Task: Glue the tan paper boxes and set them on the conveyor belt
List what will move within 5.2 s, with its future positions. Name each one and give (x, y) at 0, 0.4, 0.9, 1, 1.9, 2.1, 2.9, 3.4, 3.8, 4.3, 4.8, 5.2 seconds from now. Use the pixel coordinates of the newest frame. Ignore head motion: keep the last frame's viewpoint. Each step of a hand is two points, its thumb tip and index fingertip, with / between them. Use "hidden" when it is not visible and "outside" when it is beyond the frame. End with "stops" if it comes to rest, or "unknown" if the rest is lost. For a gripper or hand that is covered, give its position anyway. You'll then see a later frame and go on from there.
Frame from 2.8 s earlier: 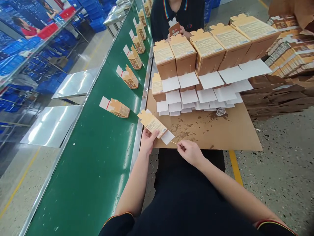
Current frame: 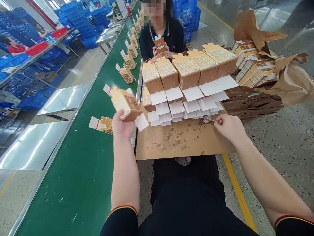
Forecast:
thin glue swab: (212, 120) (174, 153) (184, 146) (186, 148) (195, 144) (199, 143) (187, 147) (167, 147) (180, 142) (189, 142) (196, 138) (197, 138)
tan paper box: (127, 106) (150, 136) (158, 142) (160, 144) (110, 105) stops
tan paper box: hidden hidden hidden hidden (142, 91) (142, 91) (131, 121) (145, 133) (152, 138) (100, 149) (97, 138) (97, 138)
left hand: (125, 109)/(127, 103) (156, 142)/(146, 137) (167, 150)/(151, 143) (168, 152)/(154, 144) (99, 157)/(75, 164) (91, 149)/(70, 150) (133, 126)/(133, 119) (152, 137)/(145, 135) (162, 145)/(149, 139) (116, 148)/(97, 154) (128, 111)/(125, 110) (148, 105)/(149, 107)
right hand: (213, 121)/(217, 125) (179, 155)/(179, 160) (188, 150)/(187, 154) (189, 152)/(189, 155) (198, 147)/(198, 151) (202, 146)/(202, 150) (190, 150)/(190, 153) (172, 149)/(173, 153) (182, 145)/(183, 149) (191, 143)/(192, 148) (200, 141)/(200, 145) (200, 141)/(201, 145)

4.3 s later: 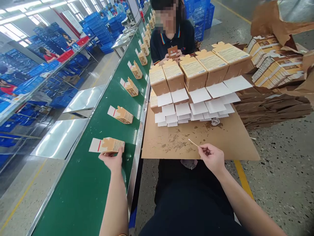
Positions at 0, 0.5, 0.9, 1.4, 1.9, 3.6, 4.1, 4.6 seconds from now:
thin glue swab: (195, 144) (203, 141) (204, 141) (202, 144) (200, 148) (208, 153) (221, 127) (220, 121)
tan paper box: (110, 146) (106, 135) stops
tan paper box: hidden hidden (153, 114) (135, 139) (120, 153) (191, 150) (114, 142) (125, 119)
left hand: (125, 145)/(108, 150) (137, 111)/(134, 110) (155, 106)/(156, 108) (141, 139)/(143, 137) (147, 155)/(140, 141) (181, 156)/(170, 145) (126, 144)/(112, 144) (156, 131)/(153, 128)
right hand: (197, 146)/(198, 151) (207, 144)/(207, 148) (207, 145)/(207, 149) (206, 148)/(207, 151) (205, 151)/(205, 155) (213, 157)/(212, 160) (223, 132)/(225, 136) (217, 122)/(225, 127)

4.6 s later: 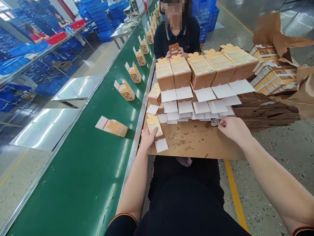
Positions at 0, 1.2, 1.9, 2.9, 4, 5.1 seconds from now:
thin glue swab: (218, 122) (187, 145) (194, 148) (208, 143) (180, 147) (204, 143)
tan paper box: (155, 127) (162, 138) (113, 140) (123, 98) stops
tan paper box: hidden (153, 84) (153, 84) hidden (159, 135) (115, 125)
left hand: (155, 127)/(151, 124) (171, 145)/(156, 136) (129, 137)/(105, 139) unknown
right hand: (215, 123)/(222, 128) (191, 149)/(190, 153) (197, 151)/(197, 155) (212, 147)/(210, 149) (185, 151)/(184, 156) (207, 145)/(206, 149)

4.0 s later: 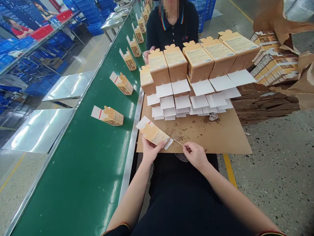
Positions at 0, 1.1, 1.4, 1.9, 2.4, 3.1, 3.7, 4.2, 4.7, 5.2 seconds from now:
thin glue swab: (179, 143) (203, 138) (200, 137) (219, 121) (217, 121) (178, 144) (187, 146) (191, 141) (196, 141) (177, 147)
tan paper box: (155, 134) (123, 63) stops
tan paper box: (147, 80) (147, 80) (147, 80) (125, 89) (151, 129) (155, 134) (136, 137) (113, 102) stops
tan paper box: hidden hidden hidden hidden hidden (147, 82) (147, 82) (147, 82) (149, 104) (151, 130)
left hand: (164, 141)/(152, 134) (115, 139)/(92, 142) (133, 86)/(134, 88) (131, 100)/(131, 97) (159, 138)/(150, 131) (165, 143)/(153, 134) (147, 140)/(131, 137) (104, 145)/(82, 150) unknown
right hand: (184, 147)/(183, 151) (206, 140)/(205, 144) (205, 141)/(204, 144) (221, 126)/(221, 129) (217, 126)/(218, 128) (184, 148)/(182, 152) (190, 149)/(190, 154) (195, 144)/(195, 148) (199, 143)/(199, 147) (184, 149)/(183, 154)

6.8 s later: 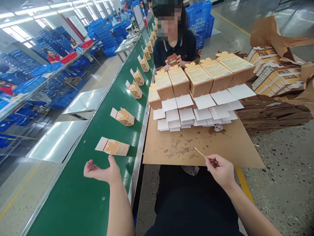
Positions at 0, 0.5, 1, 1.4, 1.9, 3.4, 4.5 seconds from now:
thin glue swab: (201, 153) (204, 152) (195, 157) (179, 159) (193, 153) (207, 148) (186, 157)
tan paper box: (154, 96) (155, 96) (151, 135) (158, 139) (166, 147) (135, 100) (135, 100)
tan paper box: hidden hidden hidden (153, 97) (153, 97) (139, 102) (162, 145)
left hand: (116, 153)/(93, 158) (155, 93)/(153, 97) (156, 141)/(152, 133) (165, 146)/(158, 141) (174, 156)/(165, 146) (139, 110)/(141, 106) (172, 156)/(161, 147)
right hand: (204, 156)/(204, 161) (208, 156)/(208, 161) (200, 162)/(199, 166) (184, 161)/(184, 167) (198, 157)/(198, 162) (211, 153)/(211, 158) (192, 161)/(192, 166)

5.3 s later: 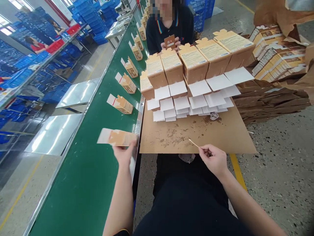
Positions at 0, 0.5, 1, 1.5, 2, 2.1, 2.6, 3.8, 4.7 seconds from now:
thin glue swab: (195, 144) (208, 139) (211, 137) (222, 120) (216, 119) (195, 135) (178, 147) (194, 139) (210, 138)
tan paper box: (120, 138) (112, 119) stops
tan paper box: (146, 85) (146, 85) (146, 86) (138, 136) (153, 134) (153, 133) (154, 134) (111, 133) (111, 133)
tan paper box: hidden hidden hidden (148, 87) (148, 87) (148, 87) (148, 87) (148, 87) (119, 99)
left hand: (136, 139)/(121, 138) (107, 141)/(94, 143) (145, 85)/(146, 90) (142, 142)/(139, 133) (161, 142)/(154, 135) (161, 142)/(155, 135) (163, 142)/(155, 135) (115, 139)/(99, 142) (129, 107)/(128, 99)
right hand: (198, 147)/(199, 153) (211, 141)/(211, 146) (215, 141)/(215, 144) (227, 125)/(227, 128) (214, 124)/(216, 128) (201, 139)/(201, 142) (183, 149)/(183, 154) (200, 143)/(200, 147) (215, 142)/(213, 146)

